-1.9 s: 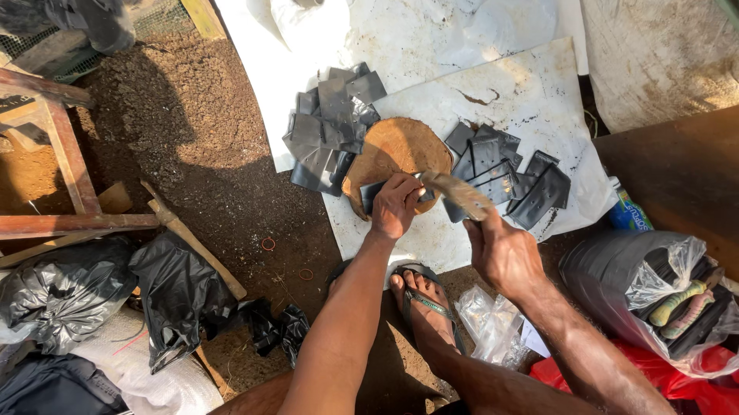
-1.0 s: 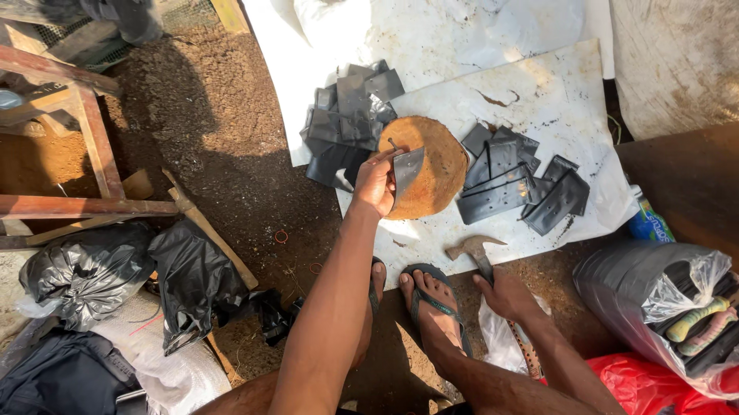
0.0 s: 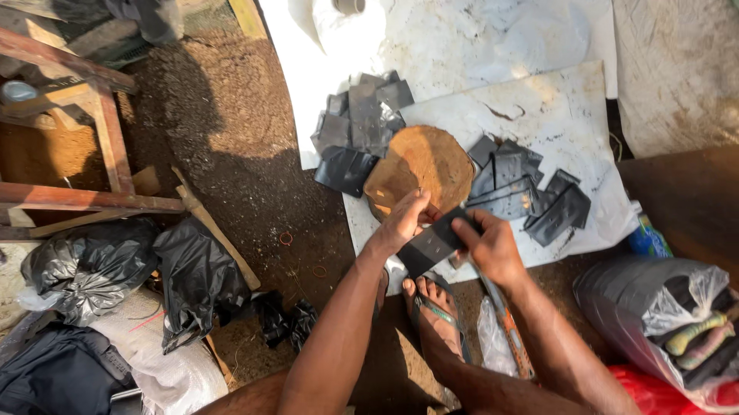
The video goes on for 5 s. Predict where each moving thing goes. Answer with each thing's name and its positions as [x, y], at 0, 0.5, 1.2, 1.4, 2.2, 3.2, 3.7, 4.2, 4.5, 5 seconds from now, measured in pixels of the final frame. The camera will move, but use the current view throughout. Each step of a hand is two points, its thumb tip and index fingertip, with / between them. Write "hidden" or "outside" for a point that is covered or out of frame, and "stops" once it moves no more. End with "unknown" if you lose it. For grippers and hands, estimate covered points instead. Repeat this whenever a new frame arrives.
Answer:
metal nail: [419, 187] [415, 174] [466, 200] [480, 206] hidden hidden hidden hidden hidden [439, 176]
stack of small black plastic bags: [436, 242] [414, 218] [361, 125] stops
stack of small black plastic bags: [503, 202] [503, 202] [503, 202] [519, 198] [521, 223] [448, 193] [432, 193] [431, 193] [428, 194] [434, 194]
left hand: [425, 198]/[427, 206] [416, 215]/[409, 190] [447, 177]/[449, 181] [487, 212]/[485, 202] [500, 230]/[501, 215] [420, 199]/[420, 187] [408, 196]/[398, 197] [406, 197]/[399, 196] [399, 183]/[397, 176] [444, 178]/[447, 172]
right hand: [456, 223]/[452, 226] [445, 218]/[445, 215] [519, 216]/[525, 197] [548, 214]/[536, 184] [547, 229]/[541, 221] [476, 195]/[476, 186] [464, 192]/[468, 196] [458, 194]/[470, 194] [457, 195]/[479, 197] [457, 195]/[480, 197]

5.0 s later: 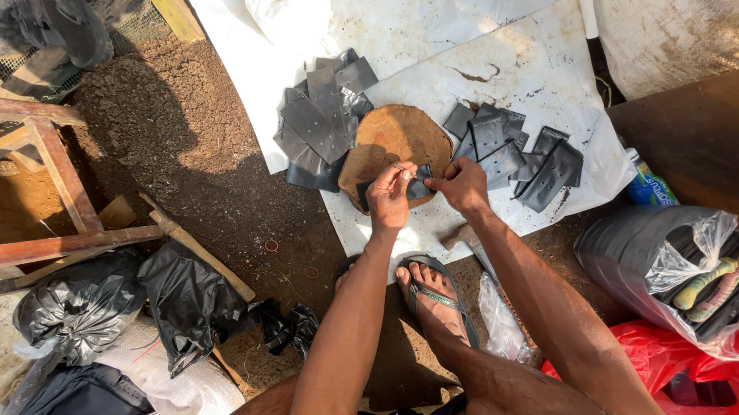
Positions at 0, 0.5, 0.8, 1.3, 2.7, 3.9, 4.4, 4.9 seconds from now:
claw hammer with orange and black handle: [485, 263] [485, 263] [485, 263] [485, 263] [492, 229] [480, 218] [487, 274] [486, 273]
metal nail: [403, 168] [406, 172] [409, 174] [416, 172] [415, 172] [416, 174] [366, 144] [414, 181]
stack of small black plastic bags: [402, 187] [403, 185] [402, 186] [395, 186] [391, 187] [385, 192] [384, 181] [408, 242]
left hand: [408, 170]/[411, 162] [409, 171]/[413, 166] [409, 171]/[413, 165] [416, 177]/[417, 170] [414, 177]/[416, 171] [410, 180]/[414, 176] [374, 154]/[385, 152] [424, 191]/[430, 201]
right hand: [427, 183]/[450, 181] [429, 179]/[452, 178] [429, 179]/[451, 179] [436, 186]/[449, 185] [480, 230]/[483, 228] [475, 220]/[478, 219] [464, 255]/[483, 257] [424, 228]/[430, 216]

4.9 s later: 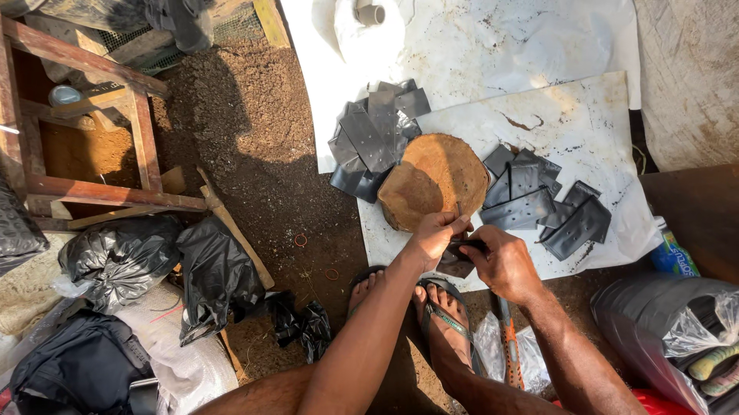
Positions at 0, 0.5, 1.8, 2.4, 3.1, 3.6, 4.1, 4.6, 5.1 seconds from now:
metal nail: [457, 209] [435, 191] [478, 223] [473, 228] hidden hidden hidden hidden hidden
stack of small black plastic bags: [460, 256] [474, 238] [398, 166] stops
stack of small black plastic bags: [516, 211] [516, 211] [516, 211] [525, 216] [523, 231] [446, 207] [457, 201] stops
left hand: [465, 220]/[469, 230] [437, 202]/[448, 207] [479, 226]/[477, 229] [483, 234]/[477, 230] [463, 218]/[461, 213] [441, 216]/[430, 185] [435, 206]/[429, 202] stops
right hand: [463, 252]/[471, 242] [489, 232]/[483, 235] [561, 215]/[546, 191] [562, 219]/[536, 194] [555, 228]/[538, 220] [478, 207]/[474, 193] [484, 204]/[486, 198] stops

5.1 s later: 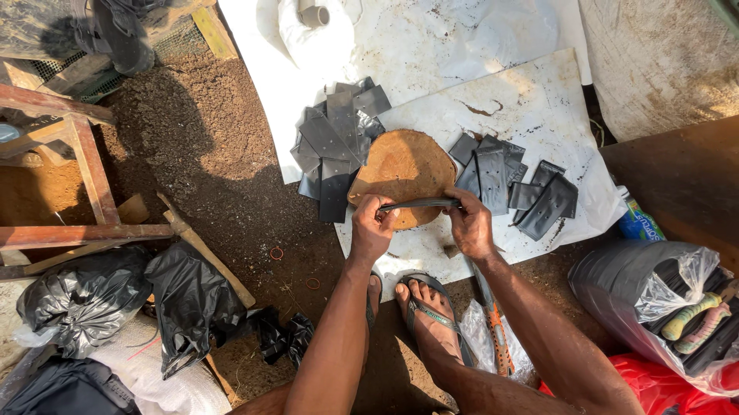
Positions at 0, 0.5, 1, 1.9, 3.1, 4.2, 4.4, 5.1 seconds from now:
claw hammer with orange and black handle: [487, 300] [487, 300] [487, 300] [487, 300] [491, 302] [500, 250] [500, 248] [512, 254]
left hand: [397, 209]/[391, 203] [392, 208]/[382, 204] [392, 209]/[378, 201] [423, 195]/[426, 189] [427, 194]/[429, 190] [427, 203]/[433, 193] stops
right hand: [452, 205]/[448, 192] [444, 203]/[451, 194] [442, 203]/[442, 203] [439, 207]/[439, 191] [479, 293]/[492, 287] [488, 254]/[494, 244] [487, 247]/[493, 226] [497, 244]/[492, 244]

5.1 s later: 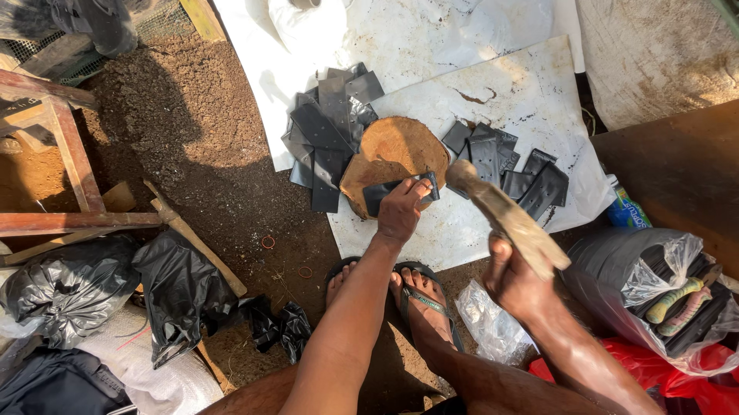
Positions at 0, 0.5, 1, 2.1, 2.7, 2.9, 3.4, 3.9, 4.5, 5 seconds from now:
claw hammer with orange and black handle: [508, 242] [496, 242] [479, 282] [485, 291] stops
metal nail: [418, 180] hidden hidden [411, 192] [367, 184] [373, 179] [394, 182] [401, 180] [409, 177] [420, 182]
stack of small black plastic bags: [401, 194] [401, 194] [387, 184] [433, 232] [323, 167] stops
stack of small black plastic bags: [485, 161] [485, 161] [485, 161] [485, 161] [499, 168] [493, 169] [493, 186] [412, 195] stops
left hand: [418, 194]/[426, 180] [409, 184]/[413, 178] [372, 159]/[380, 152] [428, 221]/[419, 212] [359, 160]/[362, 173] [400, 186]/[403, 190] [434, 208]/[416, 200] [386, 201]/[362, 196] [411, 180]/[410, 170] [418, 179]/[420, 175]
right hand: [492, 232]/[488, 232] [486, 228]/[485, 237] [465, 260]/[475, 279] [444, 218]/[450, 211] [486, 170]/[519, 152] [480, 167]/[511, 148] [493, 183]/[497, 178] [438, 192]/[440, 198] [442, 226]/[445, 224] [436, 245]/[438, 247]

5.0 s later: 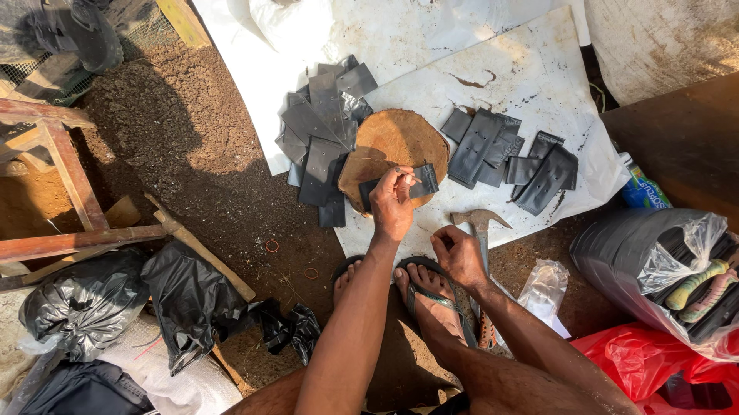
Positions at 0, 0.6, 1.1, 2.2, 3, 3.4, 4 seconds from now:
claw hammer with orange and black handle: [484, 277] [484, 277] [483, 277] [491, 271] [470, 199] [479, 212] [483, 225]
right hand: [434, 239]/[436, 241] [457, 242]/[460, 246] [471, 267]/[492, 260] [480, 257]/[486, 255] [464, 204]/[474, 204] [463, 210]/[466, 205] [469, 223]/[475, 234]

